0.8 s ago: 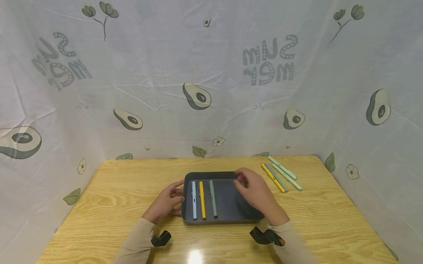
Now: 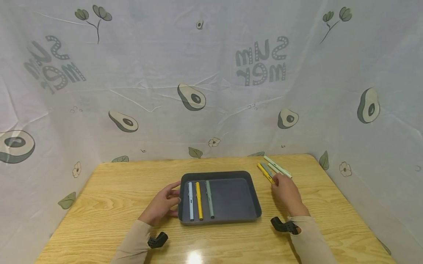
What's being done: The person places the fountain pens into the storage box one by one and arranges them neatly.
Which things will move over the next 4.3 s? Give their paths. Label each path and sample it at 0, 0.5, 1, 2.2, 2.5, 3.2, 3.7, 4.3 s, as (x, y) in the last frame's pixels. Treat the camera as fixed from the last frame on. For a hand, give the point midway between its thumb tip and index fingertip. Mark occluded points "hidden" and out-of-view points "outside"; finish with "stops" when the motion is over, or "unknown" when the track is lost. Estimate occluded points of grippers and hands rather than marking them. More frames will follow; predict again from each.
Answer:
yellow fountain pen: (268, 177) (270, 181) (269, 185) (270, 189) (270, 189) (270, 181) (268, 179) (266, 176)
right hand: (277, 183) (281, 188) (275, 181) (273, 187) (275, 188) (273, 179) (271, 177) (269, 173)

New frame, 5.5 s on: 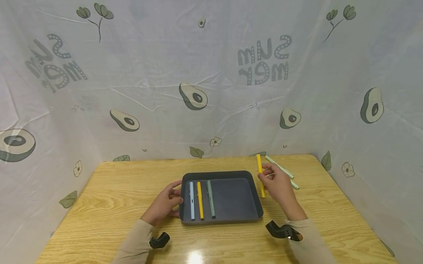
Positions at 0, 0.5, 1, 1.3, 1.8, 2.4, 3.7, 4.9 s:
yellow fountain pen: (261, 176) (255, 177) (243, 181) (236, 182) (229, 189) (221, 197) (217, 198) (217, 199)
right hand: (263, 170) (258, 173) (245, 177) (238, 177) (230, 183) (222, 192) (219, 192) (282, 179)

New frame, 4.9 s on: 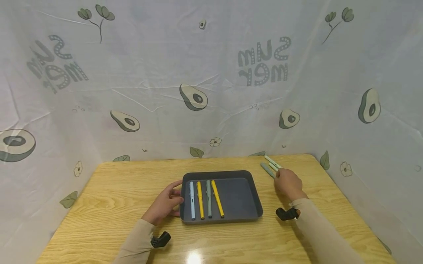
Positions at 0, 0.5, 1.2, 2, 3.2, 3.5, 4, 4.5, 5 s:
gray-green fountain pen: (272, 175) (273, 176) (273, 186) (272, 185) (273, 191) (275, 192) (274, 190) (274, 184) (269, 181)
right hand: (281, 179) (282, 182) (280, 192) (276, 186) (277, 191) (278, 191) (276, 183) (276, 175) (272, 173)

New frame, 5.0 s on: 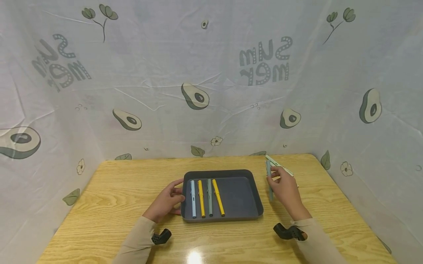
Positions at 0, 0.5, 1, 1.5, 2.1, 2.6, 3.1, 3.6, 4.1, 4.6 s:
gray-green fountain pen: (270, 180) (261, 179) (239, 189) (229, 195) stops
right hand: (273, 173) (263, 168) (240, 181) (231, 187) (229, 189) (242, 176) (285, 174) (296, 179) (293, 181) (292, 184)

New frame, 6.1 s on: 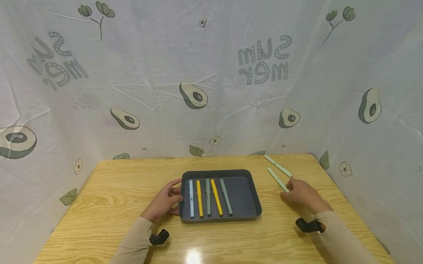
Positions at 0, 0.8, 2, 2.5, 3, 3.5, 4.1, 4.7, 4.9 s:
pale mint fountain pen: (280, 182) (275, 175) (277, 178) (279, 180) (280, 175) (277, 185) (271, 180) (264, 180) (263, 180)
right hand: (288, 191) (290, 177) (280, 165) (279, 174) (281, 172) (279, 171) (275, 165) (271, 163) (268, 163)

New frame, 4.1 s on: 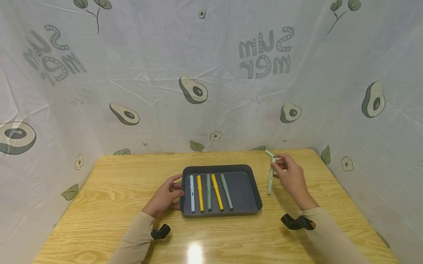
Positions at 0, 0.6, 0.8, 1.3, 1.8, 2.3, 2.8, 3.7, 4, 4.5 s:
pale mint fountain pen: (272, 176) (265, 176) (264, 176) (261, 172) (239, 187) (236, 191) stops
right hand: (276, 160) (271, 158) (268, 159) (263, 155) (238, 168) (234, 175) (234, 174) (276, 163) (290, 163) (289, 167)

